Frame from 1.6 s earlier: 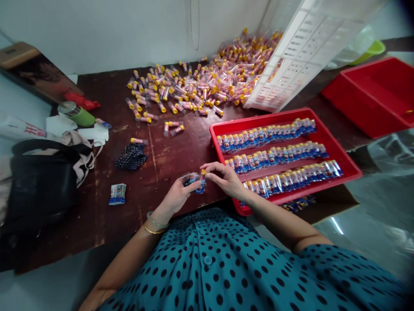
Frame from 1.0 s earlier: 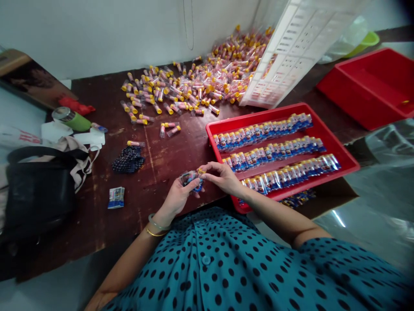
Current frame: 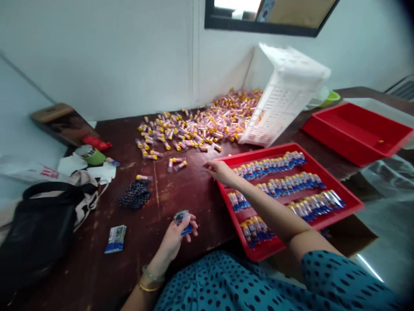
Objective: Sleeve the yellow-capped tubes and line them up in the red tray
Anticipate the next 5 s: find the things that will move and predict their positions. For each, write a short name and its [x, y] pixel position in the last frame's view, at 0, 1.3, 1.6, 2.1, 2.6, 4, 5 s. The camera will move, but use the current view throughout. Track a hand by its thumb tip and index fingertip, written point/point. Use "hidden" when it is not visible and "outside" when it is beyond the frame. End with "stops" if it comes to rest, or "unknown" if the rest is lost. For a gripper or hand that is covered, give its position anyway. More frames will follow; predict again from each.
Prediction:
stack of blue printed sleeves: [183, 222] [178, 212] [185, 214] [196, 193] [197, 197] [189, 216] [184, 212]
yellow-capped pink tube: [180, 166] [197, 200] [200, 199] hidden hidden [205, 199] [206, 191]
left hand: [192, 216]/[194, 217] [191, 211]/[189, 206] [195, 214]/[194, 210] [156, 198]/[155, 196] [161, 185]/[161, 184] [198, 212]/[197, 208] [198, 211]/[191, 210]
right hand: [204, 171]/[202, 168] [190, 206]/[194, 208] [194, 207]/[197, 208] [193, 194]/[195, 195] [194, 193]/[197, 194] [201, 206]/[202, 207] [212, 186]/[210, 182]

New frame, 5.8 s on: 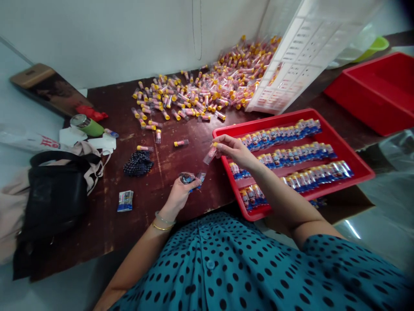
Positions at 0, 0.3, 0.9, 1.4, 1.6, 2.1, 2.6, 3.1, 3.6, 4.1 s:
stack of blue printed sleeves: [188, 181] [188, 180] [200, 186] [202, 182] [203, 181] [203, 192] [190, 183] [173, 181] [188, 181] [185, 182]
yellow-capped pink tube: [211, 154] [204, 167] [210, 179] [210, 182] [211, 179] [253, 160] hidden hidden hidden hidden
yellow-capped pink tube: [181, 143] [181, 143] [181, 143] [181, 143] [181, 143] [181, 143] [180, 141] [191, 168] [205, 167] [214, 157]
left hand: [202, 181]/[194, 179] [202, 182]/[196, 180] [208, 182]/[211, 182] [210, 178]/[211, 176] [211, 177]/[212, 176] [209, 186]/[213, 184] [197, 180]/[200, 180] [186, 177]/[184, 177] [195, 181]/[194, 176] [199, 184]/[192, 181]
right hand: [215, 147]/[213, 145] [209, 157]/[207, 155] [213, 170]/[215, 173] [212, 179]/[212, 176] [212, 178]/[213, 175] [251, 153]/[250, 144] [187, 143]/[183, 142] [183, 172]/[188, 171] [198, 173]/[202, 174] [209, 155]/[207, 152]

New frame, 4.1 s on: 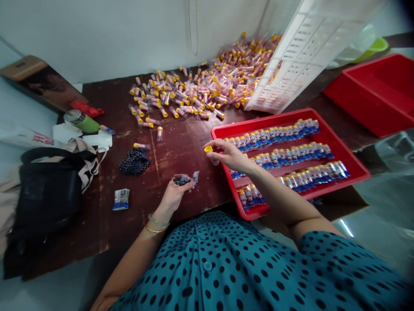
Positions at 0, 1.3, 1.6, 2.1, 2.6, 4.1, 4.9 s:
stack of blue printed sleeves: [182, 181] [186, 182] [198, 182] [205, 182] [202, 184] [175, 181] [182, 182]
yellow-capped pink tube: [212, 155] [204, 168] [212, 174] [217, 182] [240, 160] hidden hidden
yellow-capped pink tube: [160, 134] [160, 134] [160, 134] [160, 134] [160, 134] [190, 169] [205, 162]
left hand: [196, 182]/[190, 180] [201, 188]/[195, 183] [210, 184]/[209, 184] [215, 183]/[214, 180] [209, 179]/[213, 180] [187, 179]/[185, 177] [197, 187]/[189, 184]
right hand: [207, 153]/[204, 150] [206, 160]/[202, 152] [212, 166]/[215, 166] [216, 184]/[217, 177] [239, 158]/[239, 148] [187, 176]/[187, 176] [210, 155]/[209, 152]

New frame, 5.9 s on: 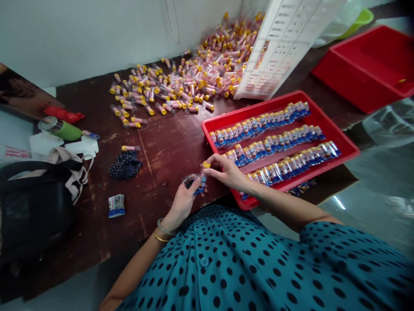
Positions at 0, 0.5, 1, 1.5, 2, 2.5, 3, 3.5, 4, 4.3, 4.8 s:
stack of blue printed sleeves: [192, 182] [196, 181] [192, 183] [166, 189] [166, 188] [157, 197] [140, 196] [173, 184] [173, 186] [175, 187] [198, 181]
yellow-capped pink tube: [204, 174] [212, 176] [253, 143] hidden hidden hidden hidden hidden hidden hidden hidden
yellow-capped pink tube: [130, 149] [130, 149] [130, 149] [130, 149] [130, 149] [128, 149] [164, 167] [194, 163] [202, 156] [194, 171] [208, 178]
left hand: [201, 178]/[202, 178] [207, 178]/[206, 176] [200, 177]/[202, 178] [176, 182]/[179, 184] [174, 181]/[177, 183] [167, 190]/[169, 189] [153, 188]/[149, 190] [183, 183]/[182, 180] [190, 189]/[184, 188] [193, 189]/[187, 188] [208, 180]/[208, 177]
right hand: [204, 171]/[207, 168] [208, 179]/[209, 170] [246, 142]/[246, 132] [210, 128]/[205, 133] [245, 142]/[238, 146] [132, 151]/[134, 151] [162, 173]/[156, 169] [182, 174]/[186, 174] [201, 153]/[197, 148] [195, 166]/[198, 159] [209, 180]/[209, 173]

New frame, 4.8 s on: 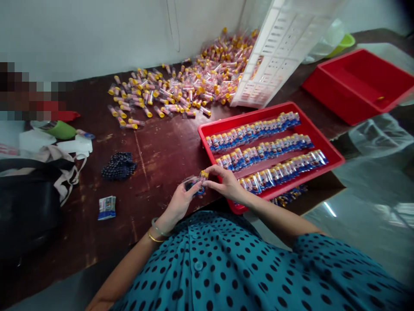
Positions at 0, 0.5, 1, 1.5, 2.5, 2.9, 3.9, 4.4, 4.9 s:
stack of blue printed sleeves: [192, 184] [198, 182] [185, 187] [166, 191] [146, 186] [154, 182] [170, 186] [186, 185] [190, 185]
yellow-capped pink tube: [202, 181] [208, 180] [253, 148] hidden hidden hidden hidden hidden hidden
yellow-capped pink tube: hidden hidden hidden hidden [177, 155] [177, 169] [190, 172] [198, 183] [202, 183]
left hand: [202, 184]/[203, 181] [209, 182]/[209, 180] [195, 182]/[197, 180] [176, 185]/[179, 189] [155, 180]/[157, 180] [167, 177]/[165, 176] [188, 190]/[181, 189] [196, 185]/[197, 183] [201, 183]/[200, 181]
right hand: [203, 183]/[204, 177] [211, 178]/[210, 166] [247, 148]/[247, 136] [174, 134]/[172, 131] [181, 156]/[174, 155] [177, 170]/[175, 174] [194, 164]/[191, 161] [198, 183]/[198, 177] [202, 183]/[202, 178]

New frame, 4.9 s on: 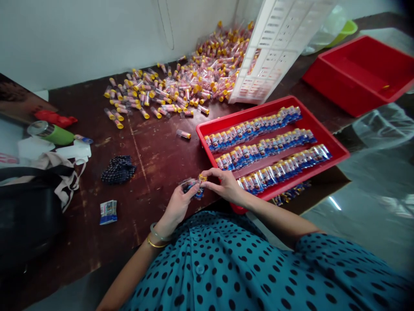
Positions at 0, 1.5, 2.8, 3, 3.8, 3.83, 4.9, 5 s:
stack of blue printed sleeves: [190, 187] [142, 190] [176, 189] [174, 188] [189, 188] stops
yellow-capped pink tube: [184, 135] [161, 142] [190, 169] [198, 166] [199, 179] [198, 180] [240, 153] [262, 141]
left hand: [200, 185]/[200, 182] [155, 183]/[156, 184] [189, 189]/[184, 190] [191, 191]/[184, 189] [200, 185]/[201, 183] [200, 185]/[201, 183] [202, 179]/[206, 178] [200, 180]/[202, 182]
right hand: [201, 184]/[201, 179] [169, 145]/[167, 141] [198, 165]/[195, 165] [206, 156]/[205, 154] [202, 172]/[202, 170] [202, 175]/[201, 173] [239, 151]/[238, 144] [254, 140]/[255, 133]

